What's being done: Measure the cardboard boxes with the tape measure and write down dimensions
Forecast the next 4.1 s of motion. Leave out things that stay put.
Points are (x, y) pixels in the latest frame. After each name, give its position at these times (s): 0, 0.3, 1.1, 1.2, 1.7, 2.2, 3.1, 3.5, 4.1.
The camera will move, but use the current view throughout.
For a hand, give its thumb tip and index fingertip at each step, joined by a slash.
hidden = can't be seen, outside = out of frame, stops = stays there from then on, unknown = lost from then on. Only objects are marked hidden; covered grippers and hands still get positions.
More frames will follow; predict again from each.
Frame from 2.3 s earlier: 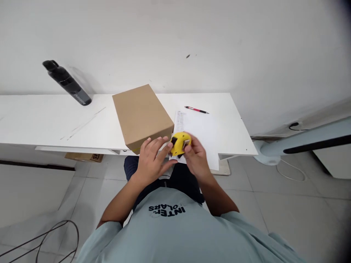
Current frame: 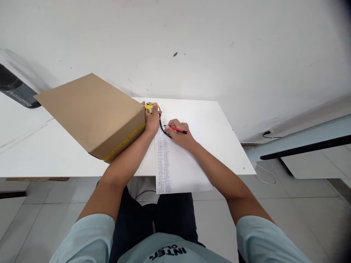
yellow tape measure: (150, 108) (153, 108) (160, 111) stops
red and black pen: (176, 129) (183, 123) (182, 122) (182, 121) (182, 121) stops
left hand: (155, 102)/(144, 100) (160, 104)/(150, 101) (165, 115)/(159, 104) stops
right hand: (165, 127)/(168, 128) (171, 120)/(174, 121) (171, 122)/(173, 125) (171, 122)/(174, 125) (172, 122)/(174, 125) (172, 122)/(174, 124) (174, 122)/(175, 124) stops

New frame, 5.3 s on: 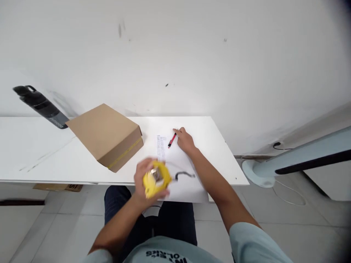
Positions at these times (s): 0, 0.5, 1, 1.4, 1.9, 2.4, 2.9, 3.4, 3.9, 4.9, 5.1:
cardboard box: (107, 137) (107, 137) (107, 137) (107, 137) (107, 137) (107, 137) (107, 137) (107, 137) (113, 149) (95, 155) (95, 155)
yellow tape measure: (156, 180) (115, 235) (149, 218) (157, 210) (134, 111) (135, 119) (137, 120) (139, 121) (152, 139) (153, 167) (148, 178)
red and black pen: (173, 139) (163, 149) stops
left hand: (170, 196)/(156, 168) outside/(105, 223) (148, 239)/(141, 209) (111, 220)/(116, 217) (91, 164)/(91, 161) (100, 169)/(101, 164) (105, 166)/(105, 159) (103, 167)/(105, 160) (90, 173)/(97, 167) (126, 191)/(120, 189) (143, 193)/(137, 187)
right hand: (181, 139)/(173, 132) (145, 203)/(133, 180) (146, 222)/(148, 203) (156, 209)/(162, 191) (135, 110)/(138, 102) (138, 120)/(141, 110) (139, 121)/(142, 110) (141, 121)/(146, 112) (152, 141)/(161, 129) (154, 166)/(161, 154) (145, 182)/(150, 166)

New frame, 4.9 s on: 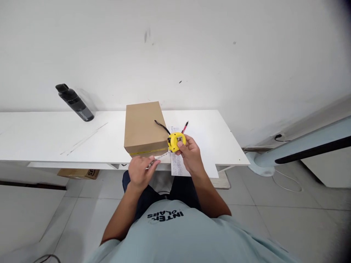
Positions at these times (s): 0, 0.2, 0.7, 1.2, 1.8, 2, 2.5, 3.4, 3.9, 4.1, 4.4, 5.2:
cardboard box: (145, 129) (145, 129) (145, 129) (147, 128) (133, 143) (133, 143) (133, 143) (133, 143) (133, 143) (133, 143) (133, 143) (134, 153)
yellow tape measure: (176, 142) (172, 151) (197, 149) (206, 153) (165, 149) (156, 157) (184, 131) (179, 131) (179, 135) (170, 151) (162, 164) (175, 170)
left hand: (156, 160)/(153, 158) (169, 162)/(166, 156) (183, 146)/(176, 127) (149, 152)/(154, 140) (148, 177)/(146, 165) (147, 170)/(150, 167) (96, 156)/(96, 155) (108, 165)/(106, 160) (111, 171)/(110, 170) (139, 174)/(138, 174) (155, 176)/(155, 173) (105, 172)/(108, 166)
right hand: (178, 141)/(180, 135) (172, 152)/(171, 144) (193, 151)/(202, 147) (205, 152)/(212, 152) (164, 154)/(170, 144) (154, 161)/(158, 150) (182, 138)/(187, 124) (179, 136)/(181, 123) (180, 140)/(180, 128) (170, 154)/(170, 141) (162, 165)/(163, 146) (176, 171)/(167, 152)

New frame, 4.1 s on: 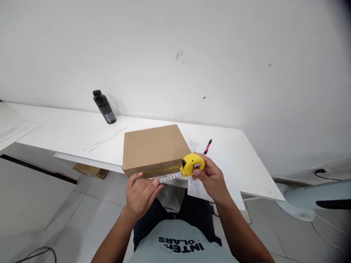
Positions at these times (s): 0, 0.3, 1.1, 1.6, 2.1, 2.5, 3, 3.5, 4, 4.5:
cardboard box: (155, 150) (155, 150) (153, 160) (159, 152) (159, 150) (158, 145) stops
yellow tape measure: (192, 165) (181, 177) (193, 186) (204, 190) (184, 216) (181, 189) (188, 170) (196, 139) (193, 140) (193, 141)
left hand: (156, 183)/(157, 183) (172, 188)/(173, 185) (123, 174)/(125, 168) (126, 158)/(128, 165) (130, 117)/(129, 128) (168, 218)/(160, 199) (137, 190)/(136, 186) (140, 171)/(145, 163) (148, 173)/(147, 162) (146, 172)/(148, 169)
right hand: (192, 168)/(191, 154) (182, 178)/(183, 158) (195, 188)/(185, 165) (208, 192)/(191, 159) (190, 223)/(168, 172) (187, 194)/(174, 173) (192, 177)/(193, 159) (200, 141)/(199, 130) stops

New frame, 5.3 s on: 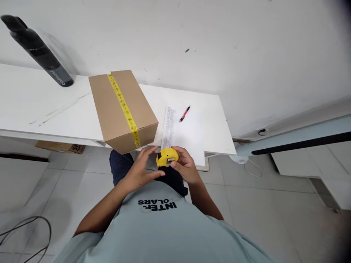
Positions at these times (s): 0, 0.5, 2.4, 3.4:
yellow tape measure: (167, 157) (173, 142) (159, 105) (158, 105)
red and black pen: (185, 114) (185, 114) (187, 122) (182, 122)
left hand: (164, 170)/(158, 147) (179, 148)/(173, 143) (163, 105)/(157, 101) (162, 105)/(156, 102)
right hand: (169, 163)/(169, 148) (198, 112)/(194, 102) (171, 116)/(175, 120) (169, 119)/(174, 126)

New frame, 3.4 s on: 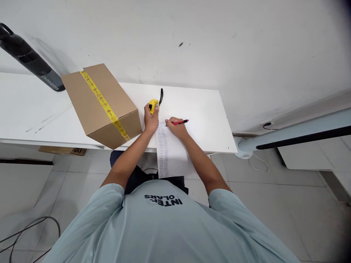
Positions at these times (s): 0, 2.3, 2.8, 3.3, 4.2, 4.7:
yellow tape measure: (154, 106) (154, 106) (154, 106) (152, 106) (139, 160) (140, 165)
red and black pen: (178, 123) (178, 123) (178, 123) (171, 113) (135, 137) (135, 137)
sheet of paper with notes: (175, 149) (175, 149) (175, 149) (173, 138) (168, 147) (168, 147)
left hand: (157, 106)/(152, 102) (158, 105)/(152, 103) (157, 106)/(152, 103) (159, 109)/(154, 104) (133, 169)/(136, 149) (126, 165)/(129, 180)
right hand: (164, 120)/(170, 127) (166, 120)/(173, 127) (168, 119)/(174, 126) (172, 109)/(169, 106) (137, 169)/(136, 154) (136, 176)/(143, 162)

